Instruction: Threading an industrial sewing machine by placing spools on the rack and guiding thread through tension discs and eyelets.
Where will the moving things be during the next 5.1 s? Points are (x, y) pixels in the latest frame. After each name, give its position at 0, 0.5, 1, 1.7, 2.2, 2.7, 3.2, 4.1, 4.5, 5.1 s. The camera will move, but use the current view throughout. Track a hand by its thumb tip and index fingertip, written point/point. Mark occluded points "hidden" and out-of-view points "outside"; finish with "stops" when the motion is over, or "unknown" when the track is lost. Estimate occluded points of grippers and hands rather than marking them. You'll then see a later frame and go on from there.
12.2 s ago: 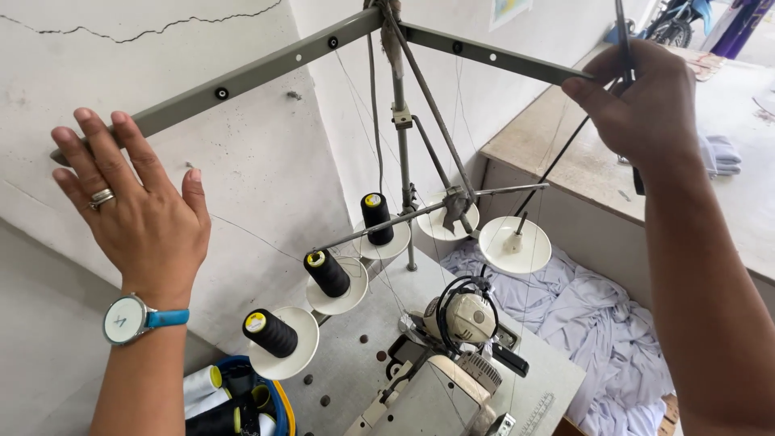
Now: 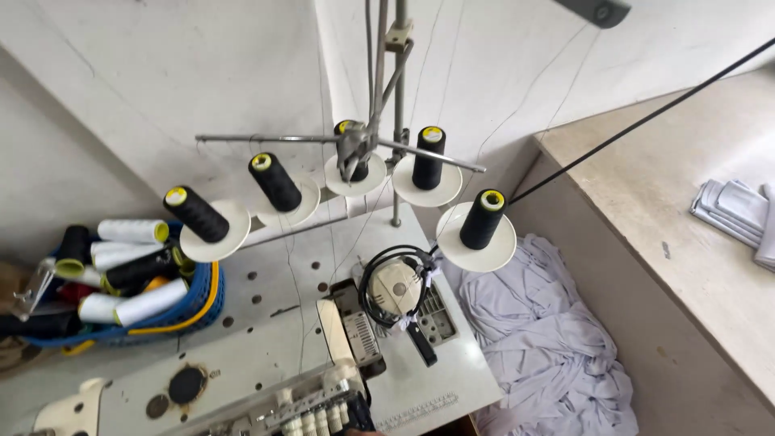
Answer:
black thread strand: (567, 97) (546, 178) (527, 253) (488, 275) (499, 299) (566, 226) (534, 203) (521, 202) (525, 208) (506, 202)

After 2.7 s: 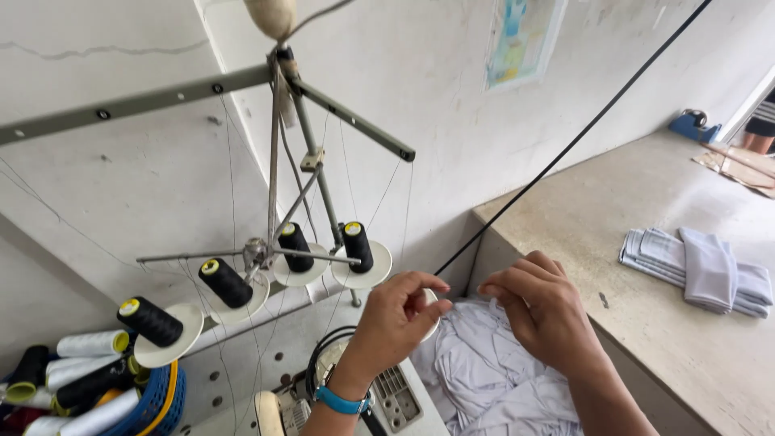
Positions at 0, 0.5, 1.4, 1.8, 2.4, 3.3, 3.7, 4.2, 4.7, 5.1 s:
black thread strand: (461, 296) (437, 278) (423, 278) (428, 282) (412, 279) (328, 271) (341, 344) (343, 348) (354, 355) (358, 344)
left hand: (449, 303)/(446, 291) (440, 279)/(442, 278) (426, 275)/(422, 284) (433, 284)/(436, 289) (420, 274)/(421, 278) (325, 266)/(343, 277) (327, 346)/(346, 345) (320, 351)/(338, 352) (335, 358)/(349, 357) (346, 347)/(360, 344)
right hand: (492, 288)/(481, 294) (447, 280)/(448, 283) (435, 284)/(437, 269) (442, 285)/(436, 285) (484, 279)/(486, 281) (409, 301)/(399, 296) (335, 242)/(339, 240) (337, 244)/(321, 259) (349, 234)/(337, 230) (367, 327)/(372, 330)

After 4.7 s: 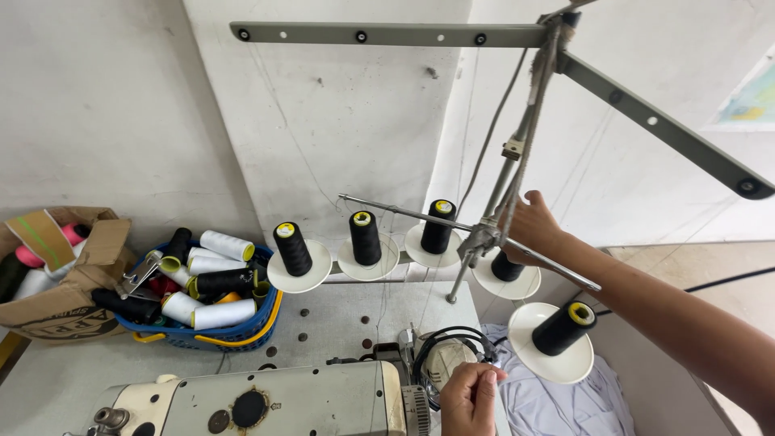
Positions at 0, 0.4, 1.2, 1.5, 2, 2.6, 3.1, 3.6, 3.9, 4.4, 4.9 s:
black thread strand: (494, 372) (501, 362) (569, 409) (571, 399) (540, 412) (617, 393) (600, 341) (612, 348) (594, 348) (581, 347) (576, 358)
left hand: (489, 373)/(501, 376) (497, 364)/(511, 366) (554, 390)/(566, 395) (538, 378)/(549, 380) (525, 368)/(537, 370) outside/(629, 376) (581, 328)/(580, 331) (602, 351)/(600, 351) (589, 349)/(585, 348) (581, 352)/(578, 351) (572, 352)/(569, 363)
right hand: (507, 239)/(493, 229) (546, 359)/(550, 364) (593, 425)/(582, 421) (611, 431)/(606, 416) (548, 433)/(538, 428) (614, 403)/(606, 405) (607, 355)/(606, 357) (623, 363)/(619, 351) (604, 359)/(613, 348) (593, 356)/(576, 347) (592, 368)/(593, 361)

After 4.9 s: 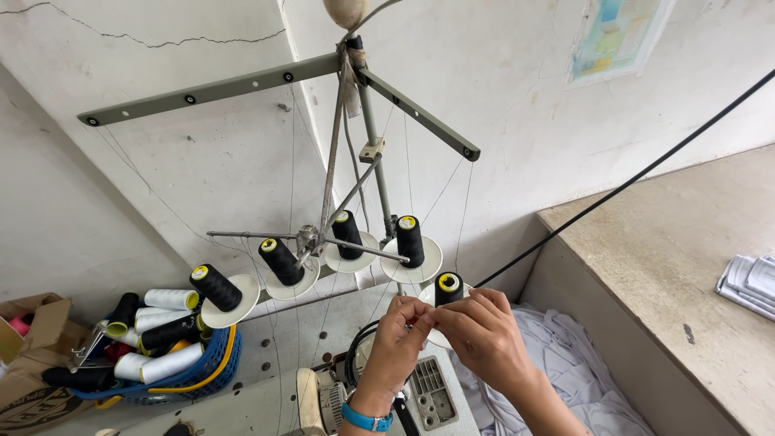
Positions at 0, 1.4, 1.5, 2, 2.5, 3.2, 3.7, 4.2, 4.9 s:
black thread strand: (148, 187) (148, 187) (148, 187) (148, 187) (148, 187) (148, 187) (124, 156) (125, 153) (127, 209)
left hand: (434, 311)/(437, 321) (179, 264)/(179, 275) (187, 259)/(178, 276) (190, 259)/(195, 252) (98, 145)/(103, 150) (89, 147)/(96, 156) (98, 158)/(104, 160) (95, 168)/(100, 170) (88, 192)/(107, 189)
right hand: (437, 320)/(434, 314) (484, 396)/(471, 378) (377, 369)/(379, 354) (137, 333)/(138, 317) (147, 345)/(150, 340) (119, 324)/(125, 318) (118, 220)/(133, 214) (114, 137)/(130, 139) (104, 226)/(105, 226)

